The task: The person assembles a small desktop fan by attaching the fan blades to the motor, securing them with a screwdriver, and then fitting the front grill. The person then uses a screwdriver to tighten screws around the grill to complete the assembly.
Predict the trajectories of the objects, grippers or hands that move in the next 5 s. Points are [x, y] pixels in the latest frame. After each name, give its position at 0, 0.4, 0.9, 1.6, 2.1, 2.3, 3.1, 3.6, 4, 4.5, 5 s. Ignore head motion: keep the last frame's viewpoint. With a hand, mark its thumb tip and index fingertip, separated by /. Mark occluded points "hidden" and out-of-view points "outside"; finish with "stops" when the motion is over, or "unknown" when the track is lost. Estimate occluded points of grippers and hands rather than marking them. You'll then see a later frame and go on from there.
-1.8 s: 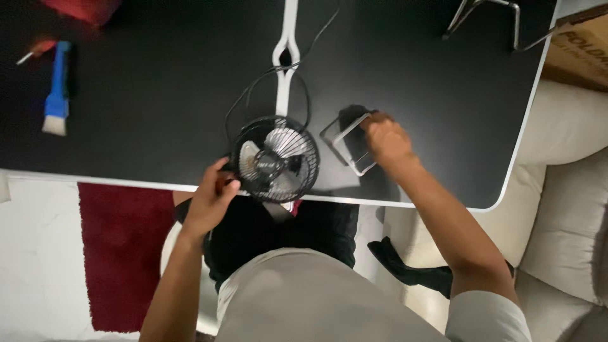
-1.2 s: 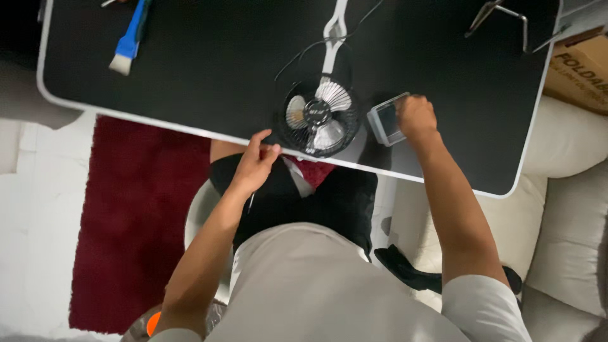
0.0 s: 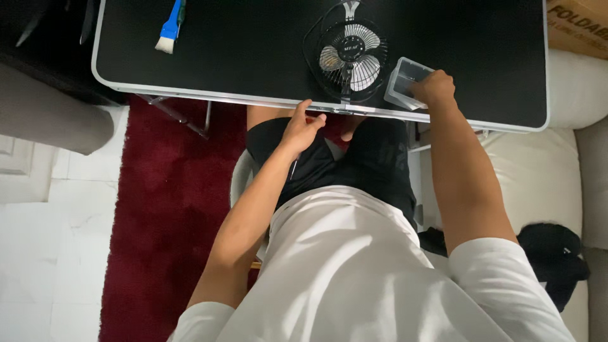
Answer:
clear plastic container: [409, 84] [405, 79] [404, 82] [398, 84] [396, 78] [400, 76] [391, 89] [386, 85] [384, 94] stops
red-capped screwdriver: [295, 165] [298, 159] [300, 161] [306, 161] [297, 147] [284, 139] [287, 93] [290, 100] [284, 112] [285, 112] [283, 117]
left hand: [324, 117]/[310, 100] [329, 115]/[314, 96] [333, 120]/[319, 101] [340, 118]/[320, 95] [330, 108]/[315, 87] [312, 92]/[298, 77] [302, 56]/[288, 43] [305, 68]/[293, 55] [296, 83]/[284, 73] [295, 83]/[285, 73] [292, 87]/[283, 76]
right hand: [410, 89]/[427, 83] [408, 87]/[420, 84] [404, 89]/[417, 87] [400, 95]/[414, 86] [406, 83]/[406, 79] [415, 76]/[407, 73] [405, 82]/[402, 79] [393, 75]/[385, 68] [388, 81]/[384, 77] [392, 77]/[388, 72] [389, 75]/[389, 73]

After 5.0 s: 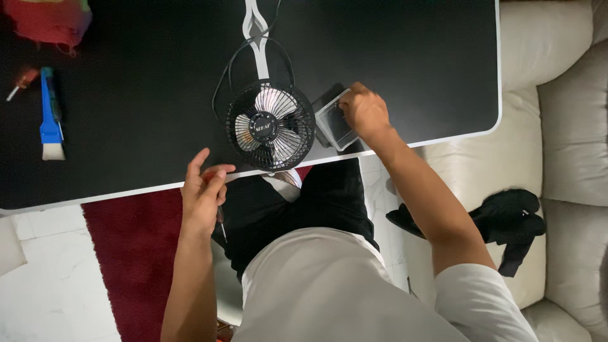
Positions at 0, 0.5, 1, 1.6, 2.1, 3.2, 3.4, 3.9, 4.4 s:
clear plastic container: [338, 121] [344, 111] stops
red-capped screwdriver: [219, 209] [217, 193] [234, 192] [246, 179] [252, 179] [280, 172] [255, 165] [241, 167] [201, 115]
tiny screw: hidden hidden hidden [304, 179] [305, 180] [318, 153] [326, 141] [321, 141] [316, 141]
left hand: [222, 171]/[210, 149] [213, 168]/[205, 145] [236, 173]/[232, 156] [229, 171]/[222, 167] [237, 171]/[229, 166] [267, 176]/[266, 170] [244, 172]/[245, 165] [224, 179]/[224, 174] [240, 146]/[218, 127]
right hand: [343, 105]/[343, 102] [349, 102]/[352, 85] [347, 130]/[348, 130] [309, 174]/[333, 169] [308, 179]/[334, 172] [316, 155]/[329, 152] [332, 148]/[344, 151] [309, 158]/[307, 153] [321, 144]/[321, 144]

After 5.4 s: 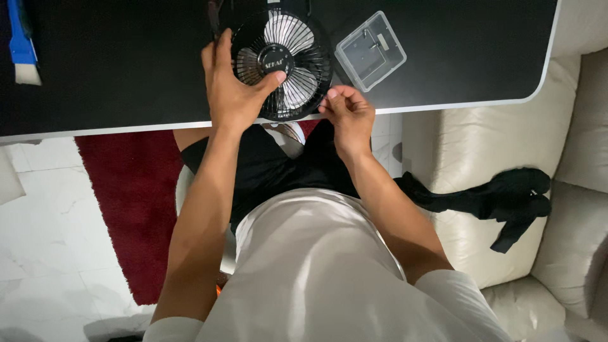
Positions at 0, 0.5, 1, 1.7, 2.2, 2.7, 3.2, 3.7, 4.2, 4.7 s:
red-capped screwdriver: [214, 19] [216, 17] [215, 18] [216, 17] [210, 17] [206, 18] [280, 85] [305, 92] [309, 88] [309, 86]
left hand: [282, 76]/[225, 30] [290, 76]/[231, 31] [291, 76]/[233, 29] [292, 75]/[233, 29] [288, 70]/[226, 30] [280, 71]/[219, 28] [263, 96]/[268, 71] [295, 95]/[292, 95] [300, 95]/[297, 95] [299, 91]/[301, 90]
right hand: [332, 90]/[329, 91] [335, 92]/[335, 89] [331, 95]/[332, 90] [326, 95]/[328, 95] [324, 92]/[326, 88] [322, 93]/[325, 87] [325, 92]/[325, 85] [324, 93]/[325, 87] [326, 94]/[324, 88] [320, 100]/[324, 88]

